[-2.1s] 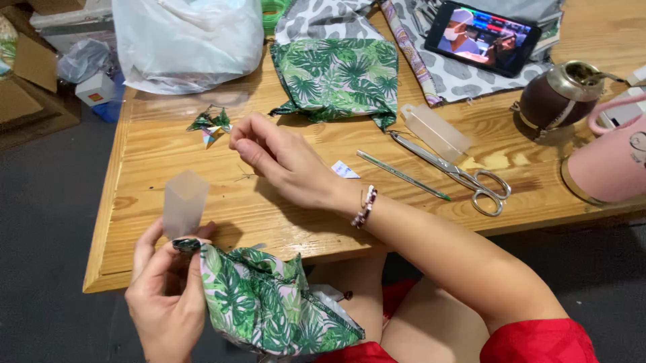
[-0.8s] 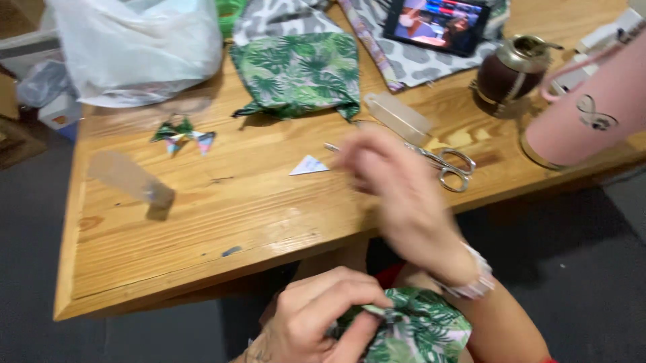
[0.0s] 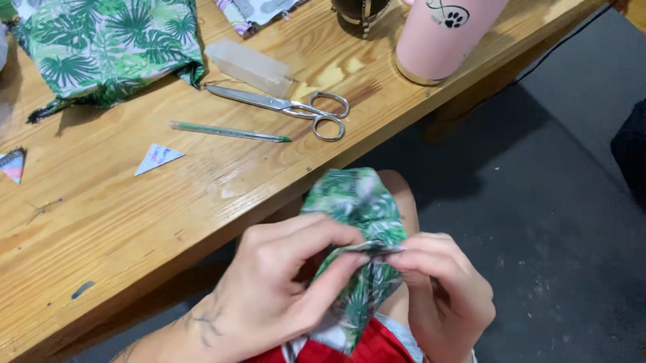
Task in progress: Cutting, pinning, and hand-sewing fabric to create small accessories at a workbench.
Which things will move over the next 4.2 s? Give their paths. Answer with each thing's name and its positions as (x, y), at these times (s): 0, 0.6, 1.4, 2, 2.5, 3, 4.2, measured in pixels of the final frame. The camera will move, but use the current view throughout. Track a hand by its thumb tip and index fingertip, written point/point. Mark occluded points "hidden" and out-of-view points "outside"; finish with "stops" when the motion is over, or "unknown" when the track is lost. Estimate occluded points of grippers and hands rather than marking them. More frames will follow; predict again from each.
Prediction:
leaf-print fabric pouch with white lining: (355, 242) (271, 252) (274, 238) (273, 235) (278, 242) (281, 242) (280, 237)
left hand: (361, 257)/(361, 248) (303, 282)/(301, 274) (304, 272)/(299, 267) (296, 268)/(297, 257) (289, 265)/(288, 261) (289, 267)/(289, 261) (276, 265)/(288, 256)
right hand: (407, 261)/(394, 257) (312, 266)/(301, 273) (302, 251)/(298, 256) (299, 247)/(294, 252) (305, 267)/(300, 251) (303, 270)/(304, 270) (305, 266)/(307, 270)

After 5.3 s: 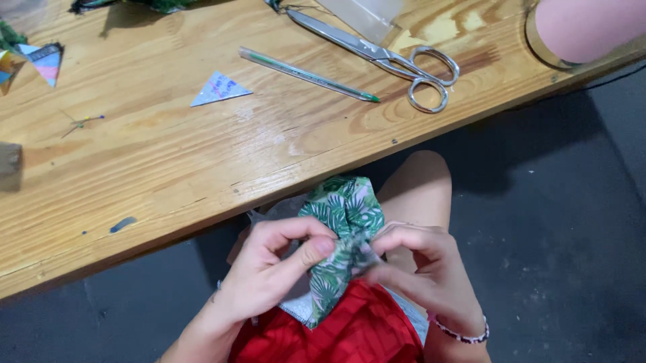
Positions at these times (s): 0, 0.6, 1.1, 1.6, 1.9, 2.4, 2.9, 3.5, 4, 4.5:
leaf-print fabric pouch with white lining: (339, 237) (311, 263) (243, 244) (246, 201) (252, 202) (233, 206) (219, 205) (216, 211) (217, 209) (205, 203)
white paper triangle template: (219, 89) (219, 89) (219, 89) (219, 89) (203, 98) (230, 154) (201, 140) (201, 155) (205, 143) (203, 145)
left hand: (332, 242)/(334, 254) (289, 267)/(288, 269) (196, 208)/(210, 180) (204, 224)/(238, 183) (216, 227)/(241, 187) (211, 234)/(233, 180) (202, 225)/(233, 181) (204, 227)/(226, 185) (207, 228)/(230, 180) (191, 218)/(221, 179)
right hand: (363, 276)/(369, 256) (352, 232)/(356, 227) (245, 175)/(252, 168) (254, 135)/(260, 134) (216, 105)/(193, 78) (238, 164)/(219, 139) (201, 187)/(201, 147) (205, 187)/(202, 158) (215, 174)/(203, 142) (213, 178)/(202, 144)

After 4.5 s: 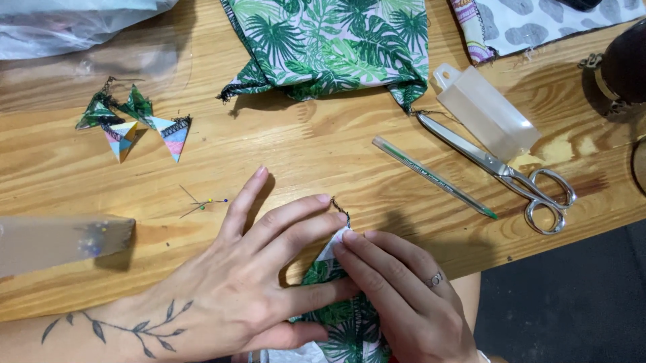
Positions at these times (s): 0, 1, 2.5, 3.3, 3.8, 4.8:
leaf-print fabric pouch with white lining: (341, 315) (343, 309) (334, 319) (354, 323) (357, 328) (348, 326)
white paper triangle template: (334, 245) (347, 243) (352, 243) (361, 247) stops
green ballpoint pen: (434, 178) (434, 178) (434, 178) (434, 178) (443, 210) (465, 289)
left hand: (329, 333)/(354, 287) (330, 298)/(331, 262) (323, 250)/(347, 246) (332, 260)/(350, 252) (331, 264)/(351, 254) (320, 252)/(353, 248)
right hand: (363, 299)/(341, 249) (360, 297)/(365, 260) (363, 301)/(360, 256) (389, 297)/(385, 264) (483, 207)/(475, 202) (397, 283)/(409, 283)

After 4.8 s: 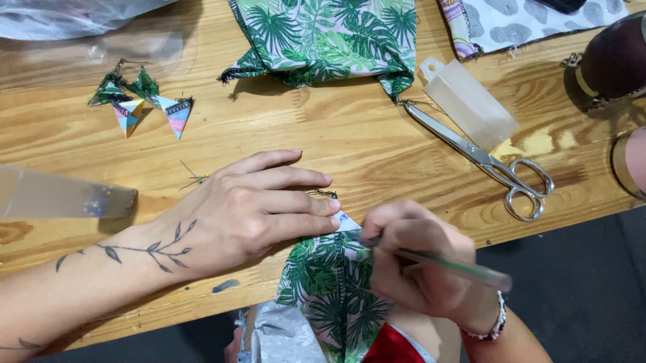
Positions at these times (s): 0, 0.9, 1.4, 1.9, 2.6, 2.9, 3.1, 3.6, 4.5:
leaf-print fabric pouch with white lining: (328, 292) (332, 293) (330, 282) (330, 282) (323, 286) (323, 290) (323, 288) (343, 294) (351, 294)
white paper triangle template: (345, 223) (345, 223) (345, 226) (346, 226) (338, 220) (340, 222) (337, 220) (344, 226) (312, 159)
green ballpoint pen: (439, 262) (458, 260) (449, 264) (447, 262) (396, 269) (396, 270) (389, 266) (391, 172) (447, 187)
left hand: (305, 225)/(337, 222) (308, 229)/(338, 221) (307, 234)/(336, 226) (306, 233)/(337, 228) (307, 234)/(336, 224) (308, 234)/(334, 226) (309, 234)/(334, 224) (330, 290)/(334, 230) (337, 269)/(306, 186)
right hand: (373, 252)/(385, 252) (396, 255)/(406, 257) (392, 256)/(401, 260) (391, 254)/(403, 262) (352, 268)/(353, 264) (355, 265)/(358, 264) (353, 268)/(349, 257) (412, 188)/(408, 155) (527, 208)/(533, 177)

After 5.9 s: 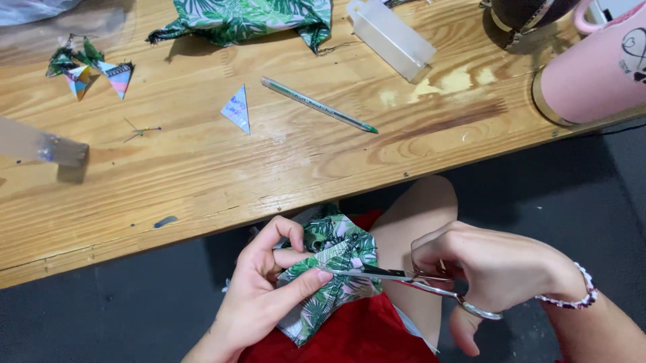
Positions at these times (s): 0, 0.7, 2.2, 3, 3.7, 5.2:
leaf-print fabric pouch with white lining: (328, 272) (326, 274) (345, 274) (350, 262) (335, 245) (276, 296)
steel scissors: (409, 278) (415, 278) (394, 140) (412, 119) (413, 124) (413, 124)
left hand: (328, 272)/(297, 257) (324, 274)/(295, 253) (350, 281)/(326, 267) (368, 268)/(383, 228) (326, 225)/(327, 188) (228, 275)/(232, 276)
right hand: outside/(454, 288) (441, 348)/(460, 285) (431, 173)/(438, 153) (463, 138)/(445, 119) (338, 265)/(335, 272) (308, 264)/(308, 240)

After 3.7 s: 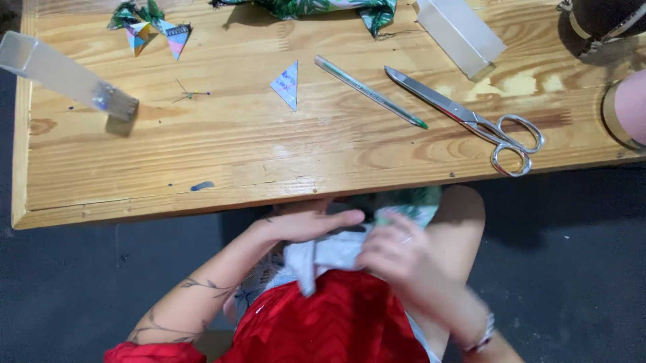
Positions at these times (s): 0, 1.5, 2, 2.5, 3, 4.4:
leaf-print fabric pouch with white lining: (363, 237) (308, 276) (295, 225) (304, 211) (301, 216) (289, 211)
white paper triangle template: (287, 85) (287, 85) (287, 85) (287, 85) (285, 106) (301, 143)
left hand: (358, 216)/(361, 180) (265, 246)/(270, 247) (269, 212)/(290, 185) (261, 188)/(309, 181) (269, 197)/(310, 182) (268, 200)/(308, 176)
right hand: (365, 257)/(360, 264) (342, 249)/(345, 225) (345, 188)/(343, 181) (349, 187)/(353, 175) (288, 99)/(277, 91) (310, 169)/(300, 143)

